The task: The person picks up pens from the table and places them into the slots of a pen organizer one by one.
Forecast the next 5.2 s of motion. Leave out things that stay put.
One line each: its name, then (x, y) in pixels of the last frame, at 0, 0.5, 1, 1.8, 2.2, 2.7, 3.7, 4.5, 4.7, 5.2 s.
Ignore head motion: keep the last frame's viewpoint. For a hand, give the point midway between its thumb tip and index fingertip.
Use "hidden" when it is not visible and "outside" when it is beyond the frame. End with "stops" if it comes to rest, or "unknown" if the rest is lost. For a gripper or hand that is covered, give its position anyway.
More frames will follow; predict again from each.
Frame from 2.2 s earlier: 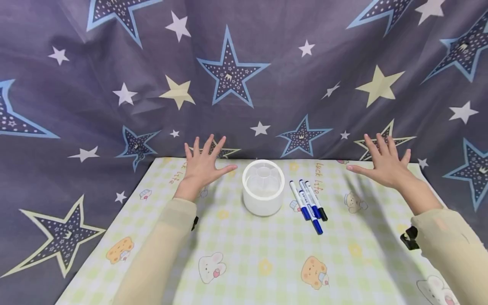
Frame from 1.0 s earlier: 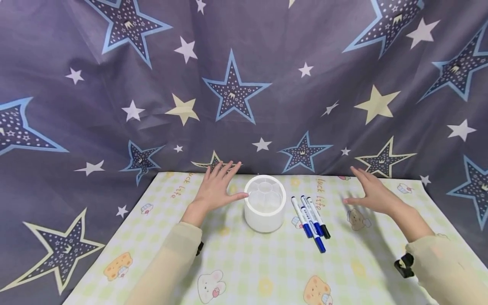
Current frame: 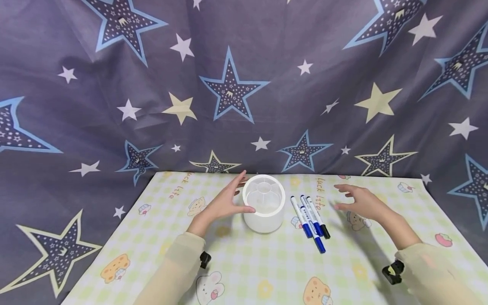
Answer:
white marker with black cap: (319, 217) (319, 217) (319, 217) (318, 217) (320, 216) (322, 213) (317, 199) (309, 187) (307, 183) (302, 179)
left hand: (244, 189) (247, 194) (248, 196) stops
right hand: (326, 195) (315, 197) (311, 203) (309, 213) (312, 213) (314, 209) (309, 197) (302, 186) (300, 183) (296, 179)

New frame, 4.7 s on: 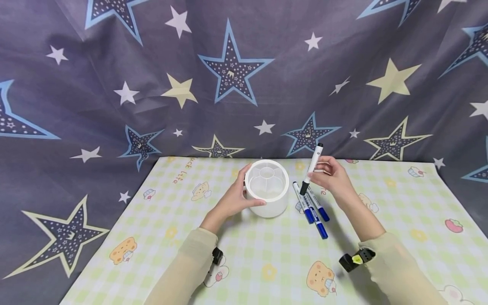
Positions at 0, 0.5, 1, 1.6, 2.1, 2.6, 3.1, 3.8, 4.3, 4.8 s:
white marker with black cap: (312, 169) (307, 164) (304, 160) (299, 159) (294, 161) (283, 177) stops
right hand: (305, 168) (301, 164) (299, 161) (293, 159) (287, 163) (288, 162) (296, 162) (306, 165) (310, 171) (311, 177)

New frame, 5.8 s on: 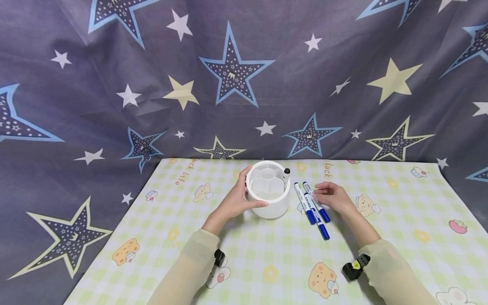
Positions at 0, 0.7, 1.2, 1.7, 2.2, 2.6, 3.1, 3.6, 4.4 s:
white marker with blue cap: (316, 202) (316, 202) (317, 202) (318, 197) (315, 193) (312, 189) (307, 186) (303, 180) (297, 175)
right hand: (307, 190) (306, 195) (308, 195) (310, 191) (307, 187) (305, 184) (302, 181) (298, 178) (292, 174)

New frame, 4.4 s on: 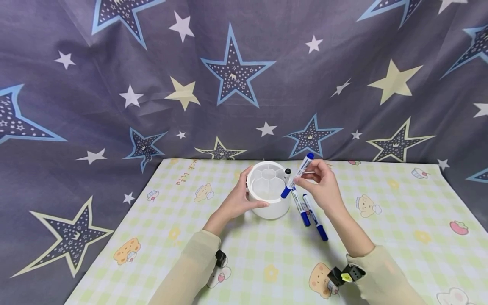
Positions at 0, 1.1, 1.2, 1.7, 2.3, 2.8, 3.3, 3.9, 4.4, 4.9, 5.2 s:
white marker with blue cap: (297, 175) (276, 186) stops
right hand: (293, 175) (286, 179) (286, 180) (290, 182) (296, 184) (301, 185) (304, 189) (302, 198) (302, 205) (304, 202) (304, 197)

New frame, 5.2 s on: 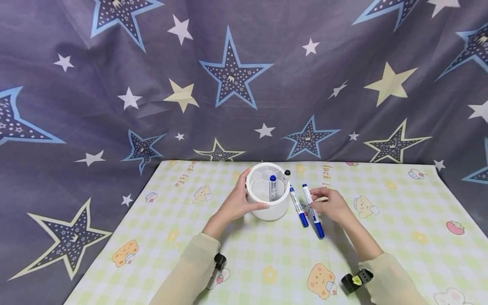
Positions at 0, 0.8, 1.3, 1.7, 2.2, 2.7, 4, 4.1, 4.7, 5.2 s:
white marker with blue cap: (313, 210) (308, 203) (303, 197) (300, 190) (300, 179) (299, 173) (283, 185) stops
right hand: (303, 198) (300, 192) (299, 185) (298, 180) (297, 172) (298, 168) (290, 174) (290, 174) (293, 176) (295, 178)

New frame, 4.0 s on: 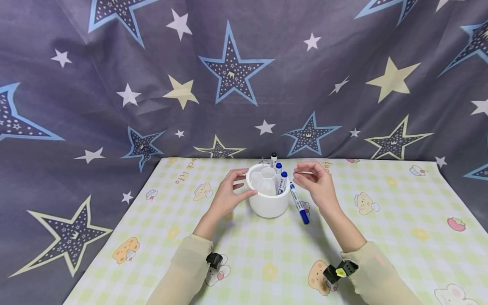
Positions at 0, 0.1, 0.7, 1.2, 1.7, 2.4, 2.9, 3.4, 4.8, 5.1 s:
white marker with blue cap: (299, 202) (299, 202) (299, 202) (299, 202) (299, 202) (299, 202) (298, 203) (300, 203) (304, 191) (304, 191)
right hand: (290, 171) (291, 171) (294, 173) (296, 174) (297, 178) (294, 185) (290, 195) (290, 197) (297, 188) (297, 187)

